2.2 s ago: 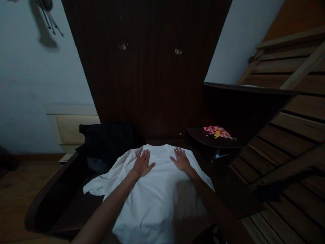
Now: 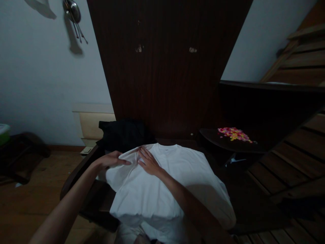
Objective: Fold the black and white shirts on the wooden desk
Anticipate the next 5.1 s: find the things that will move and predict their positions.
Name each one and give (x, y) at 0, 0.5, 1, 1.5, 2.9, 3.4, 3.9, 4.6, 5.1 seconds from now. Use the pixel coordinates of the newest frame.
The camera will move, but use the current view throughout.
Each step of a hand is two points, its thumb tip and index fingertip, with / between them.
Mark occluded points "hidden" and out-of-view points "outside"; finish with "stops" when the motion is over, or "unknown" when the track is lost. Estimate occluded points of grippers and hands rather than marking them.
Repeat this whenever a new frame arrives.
white T-shirt: (165, 186) (164, 186) (165, 185) (165, 184) (165, 183) (164, 180) (164, 183) (166, 173) (165, 178)
left hand: (129, 163)/(128, 162) (117, 161)/(119, 151) (145, 157)/(151, 152) (141, 153)/(144, 152) (137, 148)/(139, 146) (136, 140)/(141, 138) (138, 142)/(141, 144) (145, 129)/(146, 130) (153, 147)/(156, 145)

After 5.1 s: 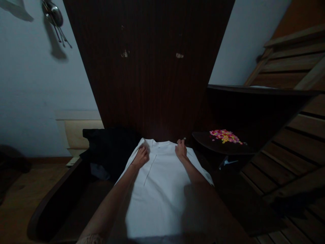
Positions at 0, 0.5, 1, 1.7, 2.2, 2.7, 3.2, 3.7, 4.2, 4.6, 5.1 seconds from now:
left hand: (145, 155)/(149, 152) (151, 155)/(152, 151) (144, 155)/(141, 151) (144, 155)/(143, 150) (149, 153)/(150, 150) (163, 161)/(165, 158) (162, 156)/(160, 152) (164, 158)/(164, 151) (160, 160)/(165, 150) (164, 156)/(167, 148) (163, 160)/(164, 155)
right hand: (176, 146)/(176, 143) (172, 151)/(171, 148) (179, 152)/(178, 147) (186, 152)/(186, 150) (167, 150)/(167, 152) (170, 160)/(167, 156) (164, 159)/(167, 162) (167, 160)/(166, 153) (170, 158)/(168, 156) (175, 153)/(174, 152) (187, 151)/(187, 149)

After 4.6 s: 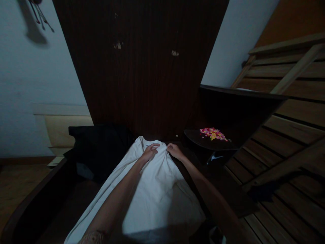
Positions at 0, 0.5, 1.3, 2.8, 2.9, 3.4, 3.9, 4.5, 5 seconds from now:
left hand: (157, 153)/(160, 145) (156, 157)/(157, 152) (157, 158)/(160, 155) (155, 160)/(158, 157) (151, 161)/(154, 157) (139, 156)/(141, 155) (125, 144)/(129, 141) (123, 138)/(125, 137) (126, 139)/(126, 139)
right hand: (167, 150)/(167, 149) (179, 148)/(179, 146) (182, 163)/(184, 162) (171, 150)/(172, 147) (171, 151)/(172, 147) (170, 151)/(173, 146) (176, 148)/(178, 143) (176, 143)/(178, 146) (176, 141)/(179, 145)

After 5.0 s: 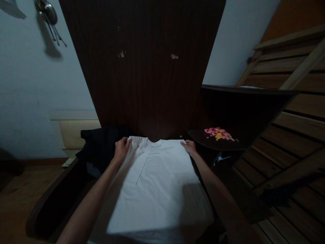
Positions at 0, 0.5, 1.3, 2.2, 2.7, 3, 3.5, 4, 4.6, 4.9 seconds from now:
white T-shirt: (156, 188) (156, 188) (154, 195) (153, 197) (154, 197) (153, 197) (153, 196) (156, 191) (156, 184) (153, 181)
left hand: (131, 140)/(131, 140) (130, 138)/(132, 141) (150, 143)/(152, 145) (150, 143)/(152, 143) (156, 147)/(154, 143) (153, 147)/(152, 144) (152, 144)/(148, 144) (159, 160)/(155, 162) (157, 167)/(155, 164) (148, 165)/(147, 169)
right hand: (180, 142)/(183, 145) (179, 143)/(181, 145) (148, 144)/(152, 145) (149, 143)/(153, 144) (154, 144)/(152, 144) (155, 143)/(152, 138) (151, 142)/(153, 142) (154, 131)/(156, 132) (163, 120)/(165, 121) (169, 119)/(171, 120)

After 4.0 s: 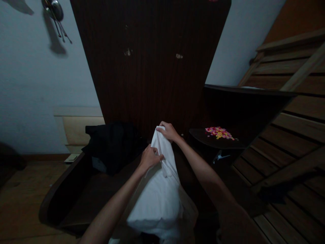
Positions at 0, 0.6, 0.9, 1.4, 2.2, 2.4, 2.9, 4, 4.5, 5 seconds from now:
white T-shirt: (159, 184) (159, 177) (156, 175) (157, 175) (150, 168) (152, 168) (157, 164) (154, 167) (147, 165) (145, 168)
left hand: (161, 156)/(157, 158) (160, 162)/(157, 160) (151, 161)/(150, 164) (153, 166)/(156, 164) unknown
right hand: (157, 129)/(159, 129) (166, 118)/(168, 118) (172, 117)/(174, 118) (174, 115)/(176, 117) (186, 111)/(188, 113) (190, 111)/(192, 113) (196, 109)/(198, 112) (188, 113)/(190, 116) (190, 120)/(191, 122) (179, 132)/(181, 132)

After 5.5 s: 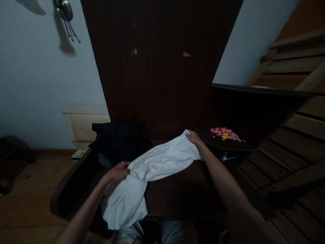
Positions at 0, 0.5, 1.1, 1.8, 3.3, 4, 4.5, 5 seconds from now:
white T-shirt: (147, 168) (146, 171) (147, 171) (146, 171) (159, 162) stops
left hand: (128, 173)/(132, 172) (121, 170)/(121, 172) (112, 172)/(110, 178) (104, 178)/(102, 181) (106, 150)/(105, 150) (111, 167)/(109, 167) (107, 164)/(106, 166) (110, 158)/(110, 158)
right hand: (186, 134)/(185, 134) (185, 138)/(185, 137) (185, 140)/(187, 141) (186, 141)/(188, 142) (206, 137)/(204, 138) stops

